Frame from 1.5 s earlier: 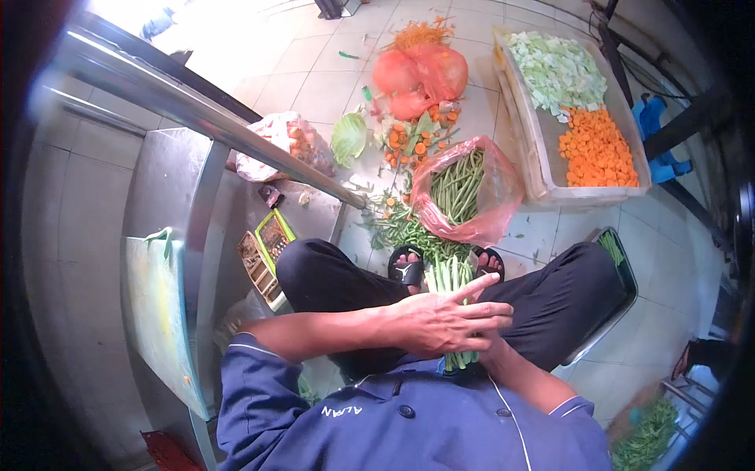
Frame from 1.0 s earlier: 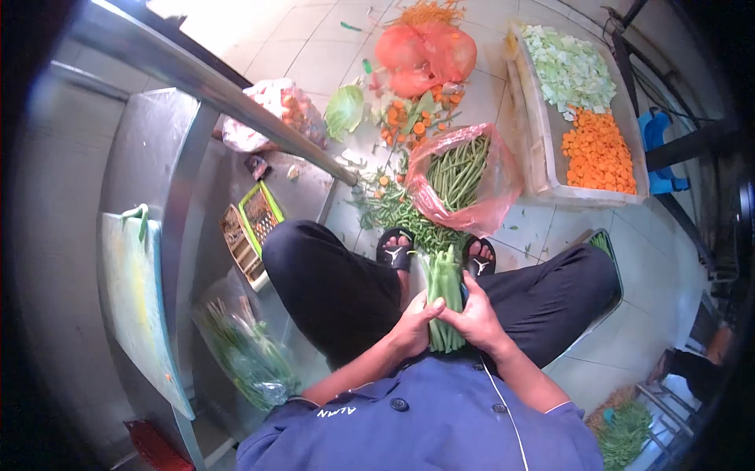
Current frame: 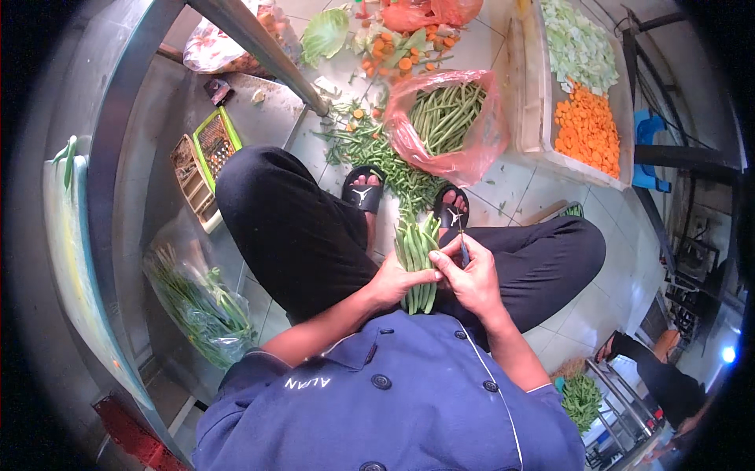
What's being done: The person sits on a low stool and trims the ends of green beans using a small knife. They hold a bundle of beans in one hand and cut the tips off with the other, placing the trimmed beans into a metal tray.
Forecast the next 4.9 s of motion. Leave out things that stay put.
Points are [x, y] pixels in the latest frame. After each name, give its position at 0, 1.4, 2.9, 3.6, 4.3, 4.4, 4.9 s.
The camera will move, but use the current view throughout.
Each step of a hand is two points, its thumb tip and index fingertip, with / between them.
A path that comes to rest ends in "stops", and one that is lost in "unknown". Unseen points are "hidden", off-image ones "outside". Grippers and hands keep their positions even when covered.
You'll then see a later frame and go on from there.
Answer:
bundle of green beans: [418, 261] [419, 286] [415, 266] [415, 266] [426, 262] [426, 262] [424, 239]
blue utility knife: [464, 250] [435, 254] [451, 268] [458, 264] [456, 286] [444, 283] [436, 256]
left hand: [442, 274]/[438, 232] [440, 285]/[448, 264] [433, 279]/[434, 231] [436, 288]/[431, 235] [442, 280]/[435, 252] [440, 280]/[436, 245] [432, 250]/[429, 230]
right hand: [434, 254]/[442, 259] [431, 264]/[411, 233] [437, 272]/[439, 258] [430, 282]/[436, 272] [439, 276]/[433, 264] [441, 280]/[430, 261] [444, 268]/[449, 250]

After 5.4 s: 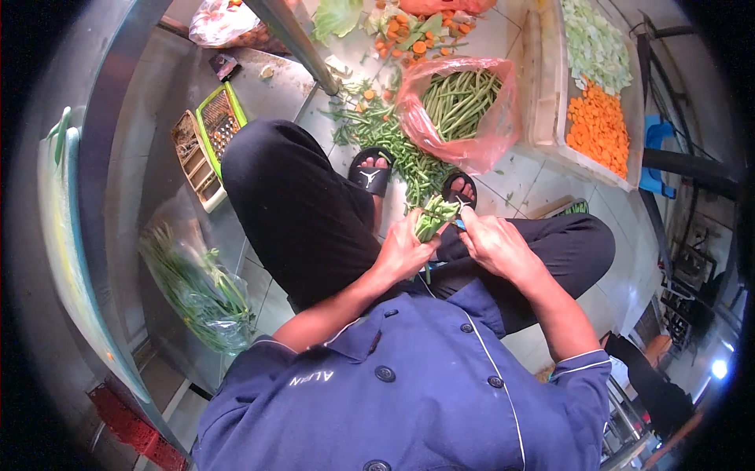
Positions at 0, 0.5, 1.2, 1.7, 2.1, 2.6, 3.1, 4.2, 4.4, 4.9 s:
bundle of green beans: [432, 224] [431, 229] [422, 241] [417, 254] [419, 265] [421, 268] [433, 264] [437, 248] [437, 239] [436, 235]
blue utility knife: [459, 224] [456, 218] [480, 224] [455, 245] [471, 244] [487, 235] [486, 222] [480, 233] [467, 245] [465, 252]
left hand: [437, 235]/[428, 216] [438, 236]/[435, 216] [438, 247]/[438, 228] [436, 262]/[442, 244] [436, 280]/[443, 265] [436, 293]/[446, 273] [447, 287]/[456, 265] [446, 260]/[450, 241] [444, 259]/[453, 221] [446, 252]/[451, 217]
right hand: [464, 234]/[470, 218] [462, 229]/[468, 215] [454, 234]/[448, 222] [458, 243]/[463, 229] [467, 251]/[466, 233] [460, 243]/[454, 231] [478, 231]/[472, 214] [477, 241]/[473, 219] [474, 258]/[475, 233] [466, 261]/[467, 243]

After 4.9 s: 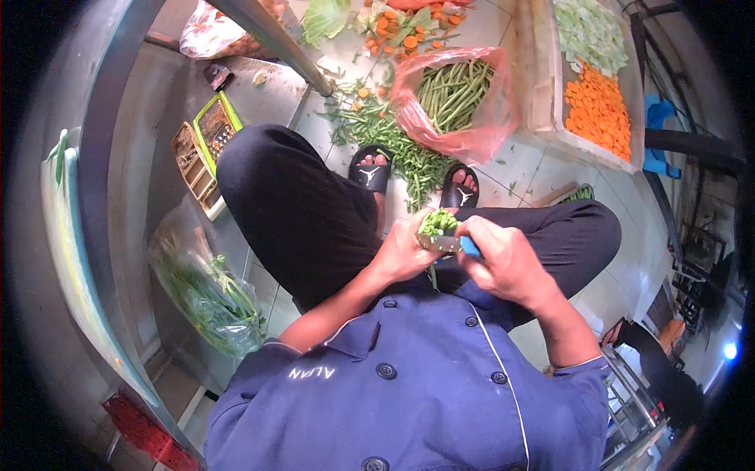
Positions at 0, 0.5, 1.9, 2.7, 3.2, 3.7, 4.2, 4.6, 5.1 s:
bundle of green beans: [438, 230] [435, 231] [420, 234] [640, 233] [642, 291] [601, 314] [549, 279] [512, 273] [509, 273]
blue utility knife: [466, 245] [455, 242] [512, 220] [669, 196] [653, 258] [614, 277] [656, 96] outside outside
left hand: [448, 246]/[451, 211] [445, 245]/[446, 221] [421, 222]/[422, 190] [619, 221]/[636, 192] [628, 289]/[629, 264] [604, 317]/[597, 271] [661, 113]/[637, 84] outside outside
right hand: [467, 254]/[467, 236] [453, 252]/[448, 230] [513, 224]/[500, 195] [567, 264]/[640, 235] [619, 266]/[637, 257] [591, 297]/[598, 287] [537, 285]/[549, 277] [511, 285]/[519, 267] [502, 284]/[513, 274]

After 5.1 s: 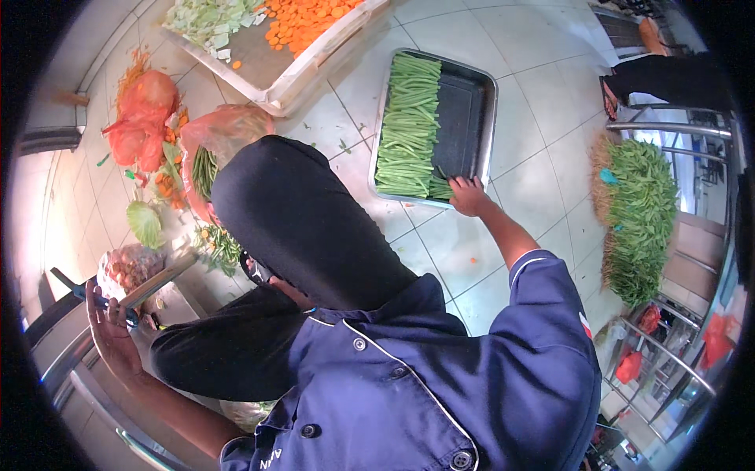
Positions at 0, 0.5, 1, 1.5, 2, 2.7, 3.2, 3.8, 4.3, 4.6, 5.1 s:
blue utility knife: [92, 297] [107, 297] [113, 173] [108, 105] [108, 111] [98, 125] [98, 125] [107, 122] [124, 136] [116, 210] [128, 253]
bundle of green beans: hidden hidden hidden hidden hidden [248, 177] [233, 178] [179, 180] [153, 230] [186, 272] [201, 320]
left hand: [90, 322]/[89, 287] [105, 322]/[105, 288] [135, 221]/[137, 226] [238, 184]/[225, 190] [258, 167]/[228, 179] [253, 168]/[232, 179] [240, 173]/[230, 178] [191, 180]/[186, 175] [154, 231]/[155, 204] [191, 277]/[190, 249] [218, 328]/[216, 279]
right hand: [453, 199]/[452, 180] [459, 162]/[457, 149] [115, 182]/[137, 186] [94, 101]/[108, 120] [95, 104]/[112, 121] [89, 128]/[106, 140] [90, 135]/[110, 145] [95, 130]/[113, 141] [105, 162]/[126, 155] [110, 247]/[119, 224] [143, 292]/[151, 278]

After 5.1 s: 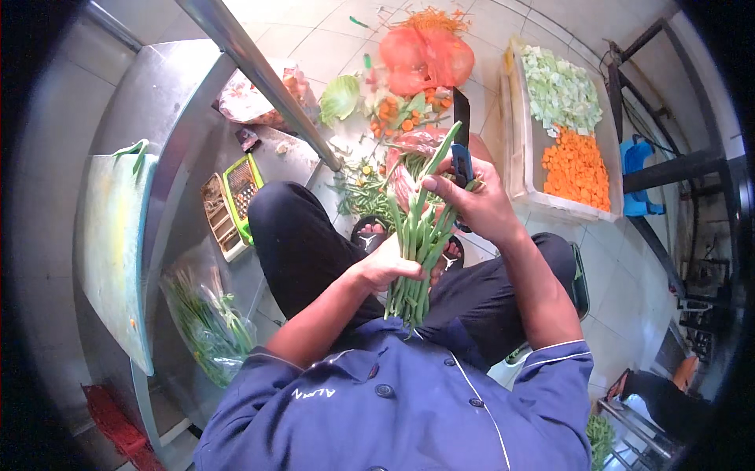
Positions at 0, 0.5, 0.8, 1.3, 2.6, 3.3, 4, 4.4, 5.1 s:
blue utility knife: [461, 159] [479, 145] [570, 146] [460, 245] [420, 333] [413, 315] [544, 197] [437, 336] [431, 240]
bundle of green beans: [419, 251] [417, 241] [406, 254] [391, 258] [386, 266] [388, 272] [392, 281] [386, 279] [390, 287]
left hand: [429, 274]/[447, 245] [421, 266]/[446, 231] [412, 265]/[438, 237] [391, 261]/[407, 231] [388, 255]/[413, 240] [401, 268]/[413, 250] [402, 284]/[420, 264] [385, 273]/[402, 253] [388, 296]/[405, 272]
right hand: [426, 183]/[431, 182] [447, 152]/[453, 159] [574, 115]/[547, 110] [432, 259]/[436, 260] [417, 313]/[390, 309] [424, 300]/[404, 292] [512, 194]/[502, 186] [427, 330]/[417, 309] [422, 245]/[408, 257]

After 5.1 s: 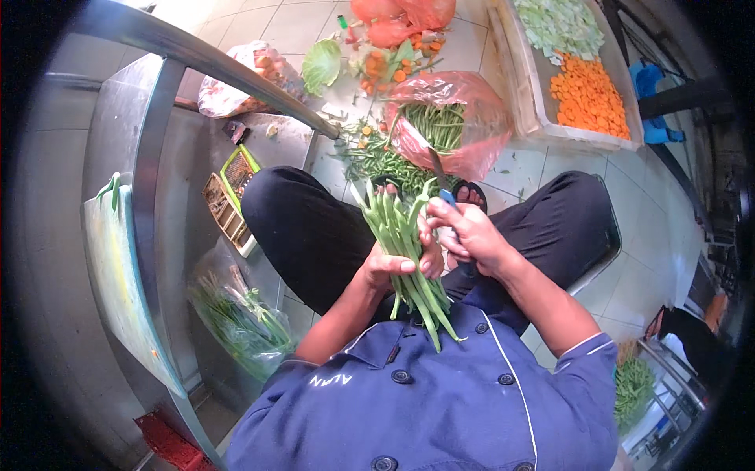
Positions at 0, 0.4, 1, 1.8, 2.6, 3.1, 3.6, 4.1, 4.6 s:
blue utility knife: [446, 194] [509, 195] [460, 251] [458, 184] [471, 206] [473, 198] [476, 212] [493, 181] [474, 195]
bundle of green beans: [408, 257] [405, 261] [428, 263] [450, 267] [452, 273] [458, 278] [452, 284] [446, 277] [443, 278]
left hand: [408, 267]/[422, 236] [403, 260]/[425, 223] [433, 251]/[452, 231] [472, 276]/[479, 260] [459, 274]/[474, 256] [475, 291]/[494, 259] [453, 282]/[491, 265] [459, 281]/[476, 265] [453, 271]/[476, 257]
right hand: [437, 203]/[425, 218] [469, 212]/[472, 190] [448, 252]/[451, 242] [432, 213]/[434, 186] [454, 242]/[439, 230] [455, 232]/[433, 209] [448, 244]/[441, 232] [469, 194]/[451, 180] [455, 203]/[442, 191]

